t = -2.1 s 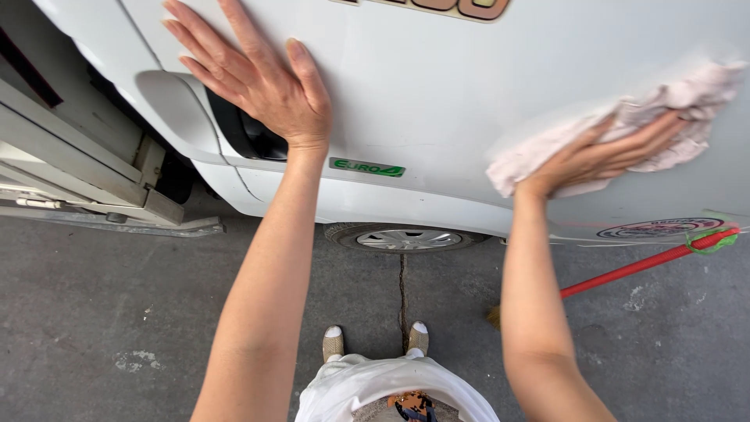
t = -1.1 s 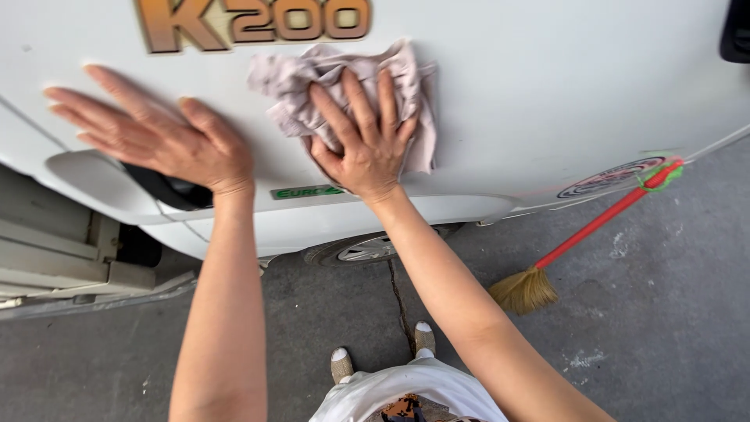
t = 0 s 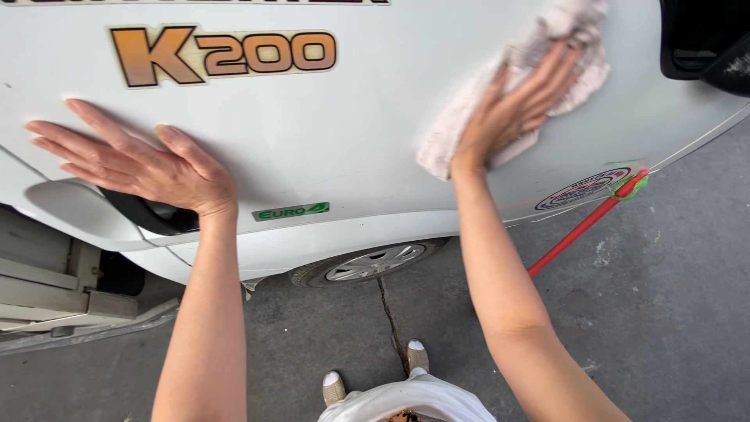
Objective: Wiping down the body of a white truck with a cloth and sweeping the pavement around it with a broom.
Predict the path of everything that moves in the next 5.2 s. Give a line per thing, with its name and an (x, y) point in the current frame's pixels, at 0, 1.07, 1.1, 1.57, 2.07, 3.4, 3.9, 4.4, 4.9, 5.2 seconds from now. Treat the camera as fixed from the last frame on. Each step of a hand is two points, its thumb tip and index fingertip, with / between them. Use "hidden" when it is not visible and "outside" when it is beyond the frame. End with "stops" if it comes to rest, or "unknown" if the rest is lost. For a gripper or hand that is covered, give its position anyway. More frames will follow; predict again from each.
pale pink cloth: (521, 91) (601, 99) (603, 104) (650, 148) (624, 148) (691, 152) (656, 142) (700, 133) (635, 129) (576, 107)
left hand: (153, 130)/(73, 108) (392, 126)/(354, 99) (416, 123)/(389, 96) (531, 100)/(523, 65) (532, 100)/(517, 65) (479, 116)/(470, 98) (462, 116)/(453, 136) (504, 106)/(479, 76) (536, 109)/(520, 73) (523, 104)/(519, 71)
right hand: (501, 58)/(563, 49) (572, 95)/(621, 63) (579, 99)/(628, 71) (676, 123)/(713, 120) (646, 120)/(684, 126) (698, 136)/(729, 133) (637, 138)/(661, 112) (691, 112)/(737, 109) (610, 134)/(639, 109) (546, 114)/(573, 78)

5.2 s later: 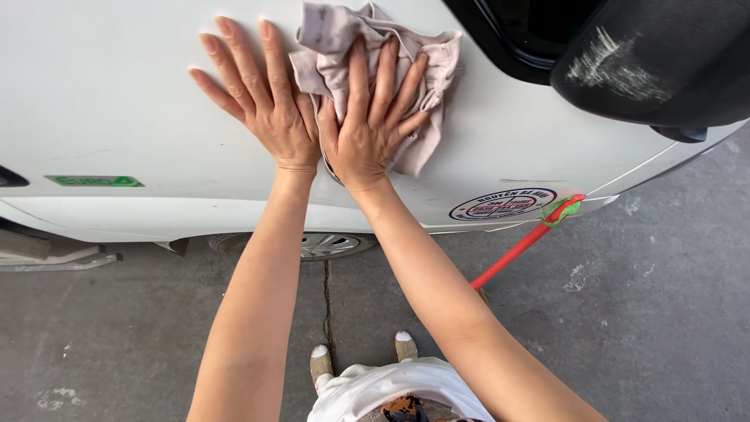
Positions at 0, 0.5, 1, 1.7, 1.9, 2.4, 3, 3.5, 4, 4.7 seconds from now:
pale pink cloth: (377, 89) (415, 56) (363, 95) (77, 115) outside (85, 120) (265, 71) outside outside outside
left hand: (288, 74)/(265, 28) (407, 125)/(384, 64) (418, 109)/(388, 64) (144, 117)/(60, 87) (19, 114)/outside (145, 104)/(58, 88) (325, 92)/(292, 44) outside outside outside
right hand: (332, 93)/(370, 49) (415, 98)/(413, 40) (430, 96)/(419, 46) (408, 80)/(437, 23) (411, 80)/(443, 24) (412, 79)/(440, 30) (407, 82)/(436, 25) (431, 81)/(447, 78) (350, 50)/(363, 64) outside

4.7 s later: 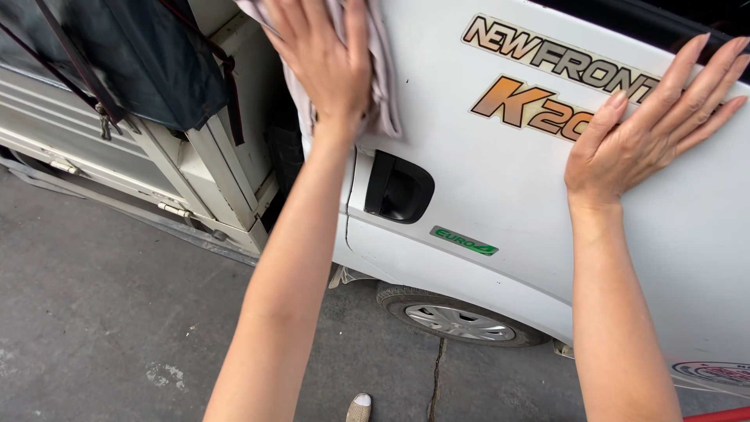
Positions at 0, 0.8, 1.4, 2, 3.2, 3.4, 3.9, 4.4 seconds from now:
pale pink cloth: (334, 59) (514, 120) (334, 63) (515, 109) (596, 138) (621, 142) outside outside
left hand: (355, 7)/outside (564, 149)/(553, 97) (341, 4)/outside (564, 120)/(542, 64) (618, 164)/(603, 99) (568, 164)/(528, 112) (537, 114)/(509, 75) (537, 116)/(510, 78)
right hand: (630, 97)/(700, 41) (623, 105)/(691, 45) (631, 105)/(686, 46) (635, 110)/(687, 48) (698, 199)/(706, 110) (593, 168)/(611, 95) (692, 190)/outside outside

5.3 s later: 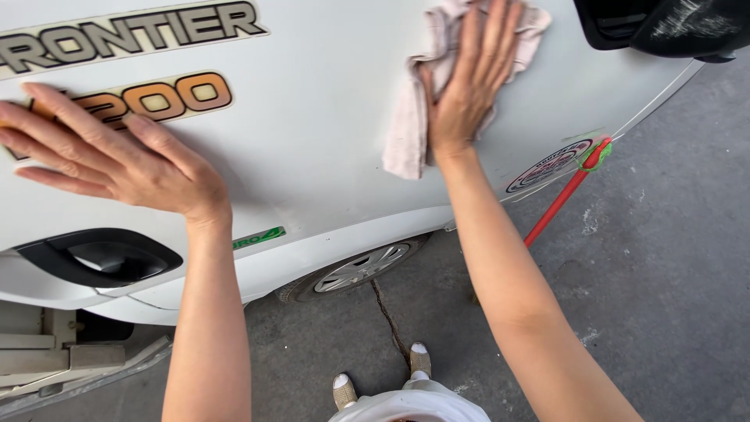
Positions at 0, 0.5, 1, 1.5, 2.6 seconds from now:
pale pink cloth: (459, 80) (539, 82) (365, 84) (311, 102) (457, 71)
right hand: (419, 74)/(476, 9) (552, 52)/(601, 41) (313, 54)/(377, 5) (254, 98)/(275, 38) (442, 17)/outside

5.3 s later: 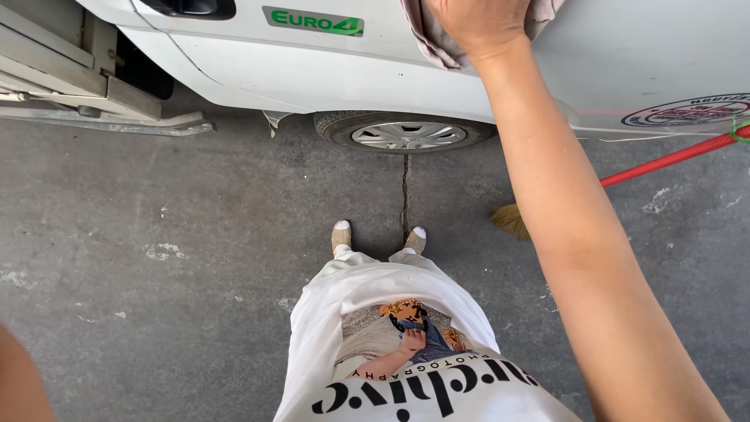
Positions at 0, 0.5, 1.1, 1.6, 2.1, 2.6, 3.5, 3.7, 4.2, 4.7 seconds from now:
pale pink cloth: hidden (523, 45) (436, 67) (594, 83) (585, 110) (523, 135) (403, 238) (398, 251) (383, 265) (365, 295)
straw broom with red handle: (621, 177) (621, 177) (621, 177) (621, 177) (621, 177) (610, 173) (551, 226) (473, 226) (475, 235) (485, 238)

